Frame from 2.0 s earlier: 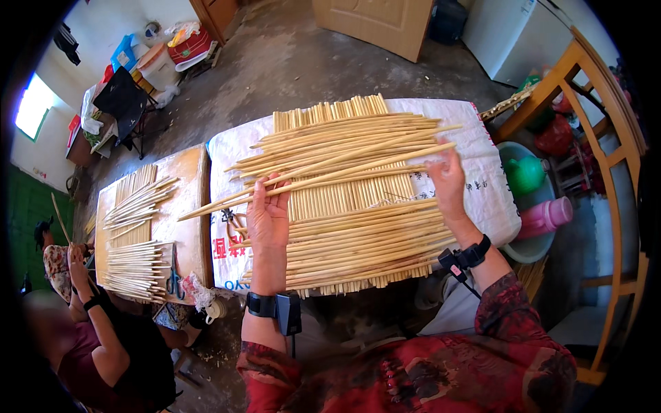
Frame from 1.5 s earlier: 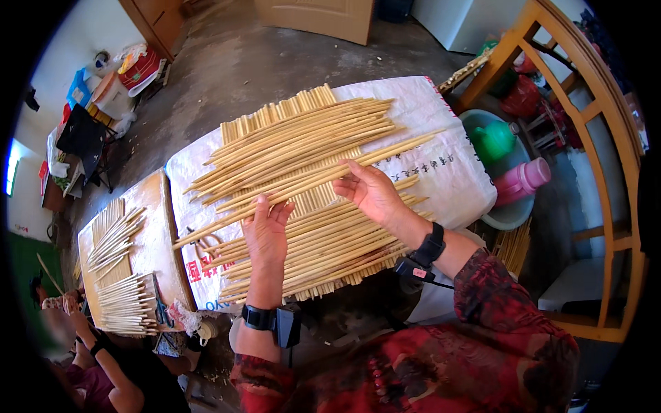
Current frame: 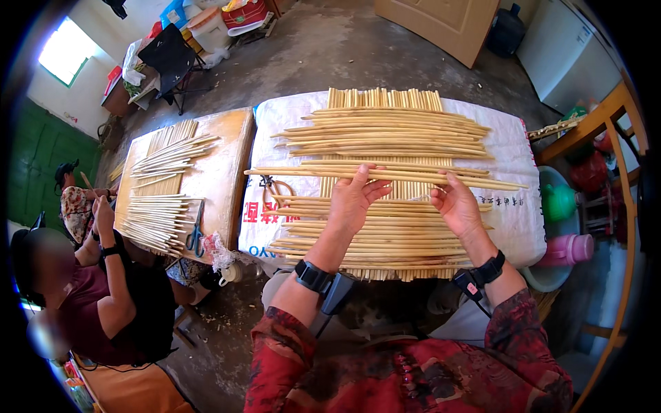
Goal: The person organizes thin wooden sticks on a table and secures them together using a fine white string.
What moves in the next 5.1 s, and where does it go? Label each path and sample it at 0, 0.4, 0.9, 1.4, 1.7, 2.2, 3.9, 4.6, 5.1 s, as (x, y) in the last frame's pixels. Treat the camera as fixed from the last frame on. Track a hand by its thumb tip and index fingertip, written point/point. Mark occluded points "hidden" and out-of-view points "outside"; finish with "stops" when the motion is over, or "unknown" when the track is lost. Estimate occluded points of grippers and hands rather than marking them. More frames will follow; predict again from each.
pair of thin wooden sticks: (390, 174) (392, 177) (397, 178) (404, 179) (401, 178) (391, 179) (384, 183) (385, 183) (388, 189)
left hand: (363, 166)/(375, 165) (369, 168)/(381, 169) (361, 170)/(372, 170) (362, 172)/(367, 168) (363, 172)/(366, 167) (370, 171)/(375, 171) (357, 176)/(362, 173) (372, 179)/(380, 176) (347, 186)/(358, 186)
right hand: (451, 175)/(440, 173) (444, 178)/(433, 176) (438, 179)/(426, 175) (435, 178)/(422, 175) (435, 179)/(421, 177) (431, 187)/(415, 201) (415, 186)/(413, 184) (418, 193)/(413, 192) (396, 197)/(394, 185)

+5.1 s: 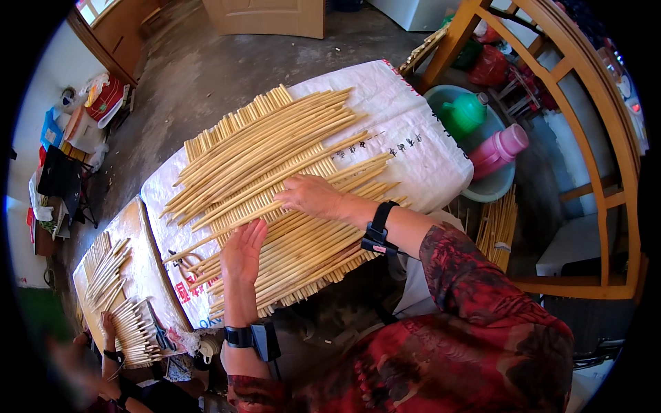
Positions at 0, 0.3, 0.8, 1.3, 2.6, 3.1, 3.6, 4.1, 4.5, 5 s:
left hand: (238, 225)/(249, 218) (247, 224)/(254, 216) (240, 213)/(246, 205) (238, 213)/(245, 208) (237, 215)/(246, 210) (243, 214)/(252, 210) (274, 227)/(276, 224) (278, 230)/(276, 217) (278, 231)/(274, 217) (282, 227)/(278, 212)
right hand: (287, 208)/(280, 199) (289, 206)/(283, 197) (287, 197)/(292, 197) (305, 176)/(297, 186) (299, 202)/(299, 214) (295, 206)/(282, 193) (300, 202)/(291, 194) (300, 206)/(290, 199) (297, 207)/(293, 203) (301, 203)/(290, 197)

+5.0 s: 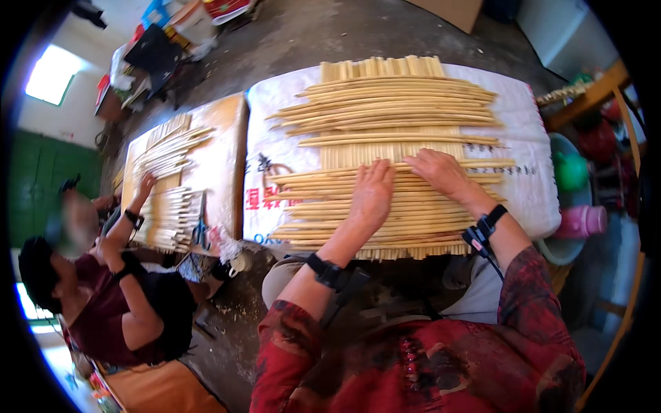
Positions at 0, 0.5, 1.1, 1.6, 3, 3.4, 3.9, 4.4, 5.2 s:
pair of thin wooden sticks: (395, 167) (394, 167) (395, 162) (379, 162) (381, 162) (381, 161) (383, 159) (381, 158) (399, 154)
left hand: (387, 184)/(390, 169) (387, 185)/(390, 169) (398, 179)/(398, 174) (356, 158)/(366, 155) (364, 155)/(378, 153) (368, 155)/(381, 151) (372, 155)/(385, 151) (372, 155)/(384, 148) (364, 157)/(373, 148)
right hand: (416, 171)/(408, 161) (418, 171)/(409, 160) (421, 165)/(410, 153) (408, 168)/(402, 154) (414, 161)/(413, 158) (418, 157)/(416, 155) (421, 156)/(419, 153) (420, 156)/(419, 152) (421, 155)/(425, 150)

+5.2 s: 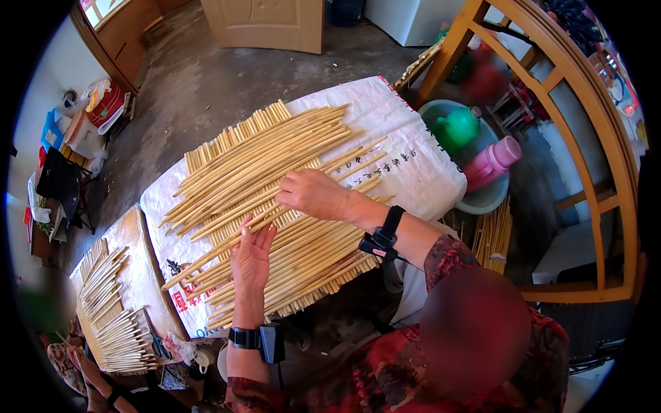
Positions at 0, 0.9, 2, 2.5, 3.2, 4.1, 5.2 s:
pair of thin wooden sticks: (271, 212) (266, 207) (273, 212) (275, 215) (283, 203) (274, 210) (265, 215)
left hand: (243, 228)/(250, 215) (244, 220)/(248, 205) (244, 223)/(253, 212) (249, 223)/(260, 216) (227, 234)/(233, 226) (231, 233)/(237, 223) (235, 227)/(244, 221)
right hand: (289, 203)/(291, 198) (301, 175)/(296, 181) (323, 177)/(312, 182) (312, 188)/(302, 192) (314, 179)/(304, 184) (311, 184)/(303, 185) (299, 213)/(302, 214)

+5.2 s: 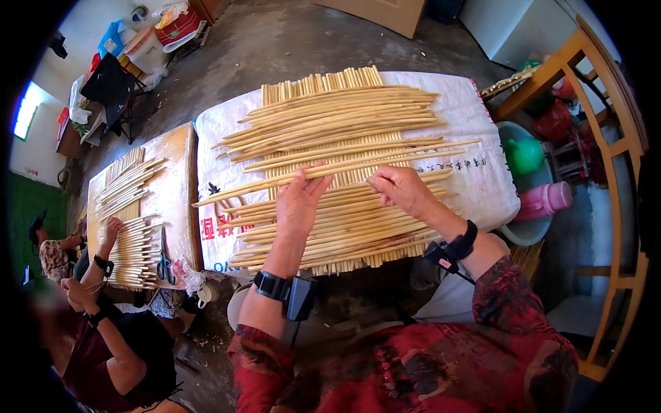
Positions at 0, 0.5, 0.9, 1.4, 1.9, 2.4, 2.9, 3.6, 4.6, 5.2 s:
pair of thin wooden sticks: (335, 168) (338, 175) (339, 177) (340, 180) (347, 181) (346, 180) (342, 180) (340, 181) (342, 181) (344, 177)
left hand: (300, 170)/(311, 168) (306, 173)/(317, 169) (306, 174)/(319, 170) (308, 176)/(322, 175) (299, 178)/(314, 177) (304, 180)/(318, 179) (332, 207)/(335, 194) (351, 217)/(337, 187) (329, 193)/(330, 177) (336, 184)/(333, 173)
right hand: (371, 177)/(371, 179) (364, 182)/(354, 164) (366, 181)/(355, 168) (367, 184)/(355, 173) (357, 186)/(349, 174) (356, 184)/(349, 174) (358, 181)/(353, 174) (356, 184)/(348, 174) stops

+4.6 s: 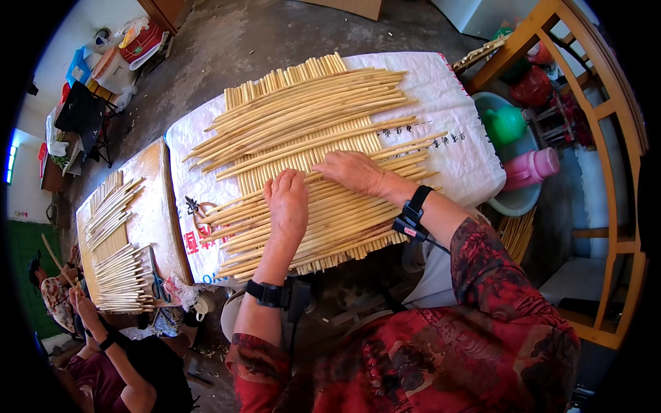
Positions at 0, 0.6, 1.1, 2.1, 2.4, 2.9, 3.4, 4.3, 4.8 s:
pair of thin wooden sticks: (315, 176) (317, 171) (322, 176) (291, 166) (297, 168) (289, 159) (277, 158) (274, 165) (281, 170)
needle with fine white string: hidden hidden hidden hidden (365, 141) (322, 165) (294, 168) (290, 172) (295, 177)
left hand: (303, 189)/(302, 174) (309, 180)/(305, 169) (309, 190)/(306, 194) (289, 172)/(292, 184) (296, 172)/(299, 184) (289, 164)/(297, 176) (274, 161)/(284, 173) (271, 167)/(282, 178) (281, 172)/(289, 183)
right hand: (328, 176)/(320, 169) (328, 174)/(318, 166) (330, 180)/(318, 174) (375, 147)/(375, 146) (372, 151)/(373, 150) (323, 174)/(320, 165) (309, 178)/(290, 161) (308, 183)/(287, 169) (309, 185)/(296, 175)

